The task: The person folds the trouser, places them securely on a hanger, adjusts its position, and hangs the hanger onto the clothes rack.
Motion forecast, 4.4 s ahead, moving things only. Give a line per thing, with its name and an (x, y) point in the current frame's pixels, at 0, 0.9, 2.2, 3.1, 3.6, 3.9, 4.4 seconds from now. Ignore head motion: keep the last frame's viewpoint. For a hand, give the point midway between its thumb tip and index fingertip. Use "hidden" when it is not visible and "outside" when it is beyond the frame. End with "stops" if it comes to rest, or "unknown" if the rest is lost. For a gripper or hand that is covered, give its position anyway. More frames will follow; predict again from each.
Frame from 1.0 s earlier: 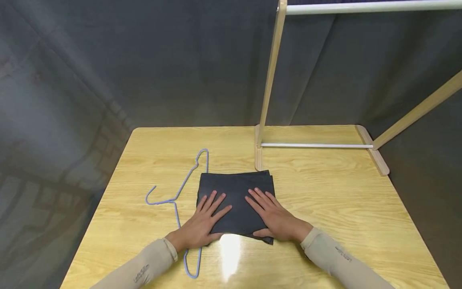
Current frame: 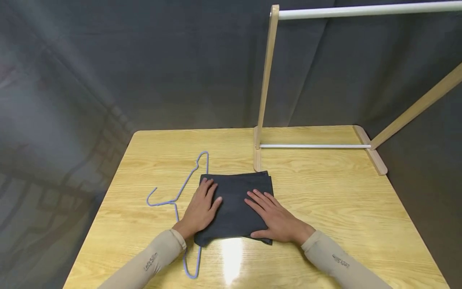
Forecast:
left hand: (222, 196) (239, 209) (225, 195) (228, 207) (225, 208) (227, 210) (235, 222)
right hand: (250, 219) (254, 193) (244, 196) unknown

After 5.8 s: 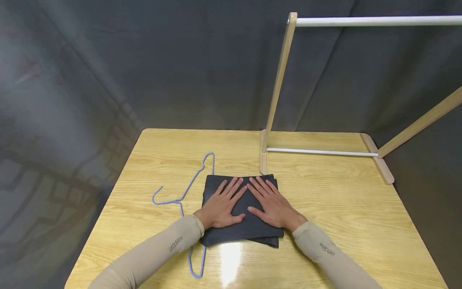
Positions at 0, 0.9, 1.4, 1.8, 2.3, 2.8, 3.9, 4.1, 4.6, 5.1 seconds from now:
blue wire hanger: (181, 201) (181, 201) (181, 201) (182, 202) (181, 198) (183, 191) (194, 186) (193, 186) (194, 188) (203, 186)
folded dark trousers: (241, 210) (241, 210) (241, 210) (241, 210) (241, 210) (241, 210) (241, 210) (241, 210) (245, 209) (252, 209)
left hand: (247, 201) (226, 186) (190, 198) (171, 205) (165, 200) (167, 194) (188, 184) (186, 183) (187, 184) (193, 180)
right hand: (250, 197) (255, 195) (255, 195) (255, 194) (255, 194) (255, 195) (252, 201) (242, 217) (250, 225) (242, 222)

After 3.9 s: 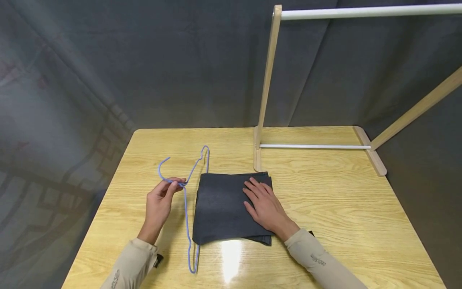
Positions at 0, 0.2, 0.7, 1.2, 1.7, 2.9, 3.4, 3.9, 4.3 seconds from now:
blue wire hanger: (186, 186) (184, 186) (186, 188) (195, 185) (203, 186) (211, 185) (223, 182) (247, 174) hidden
folded dark trousers: (234, 207) (234, 207) (239, 207) (246, 206) (246, 206) (249, 205) (253, 207) (264, 208) hidden
left hand: (179, 184) (178, 183) (179, 184) (185, 180) (201, 179) (219, 198) (231, 197) (246, 197) unknown
right hand: (246, 199) (236, 216) (244, 223) (235, 220) (203, 198) (205, 187) (217, 181) (243, 174) unknown

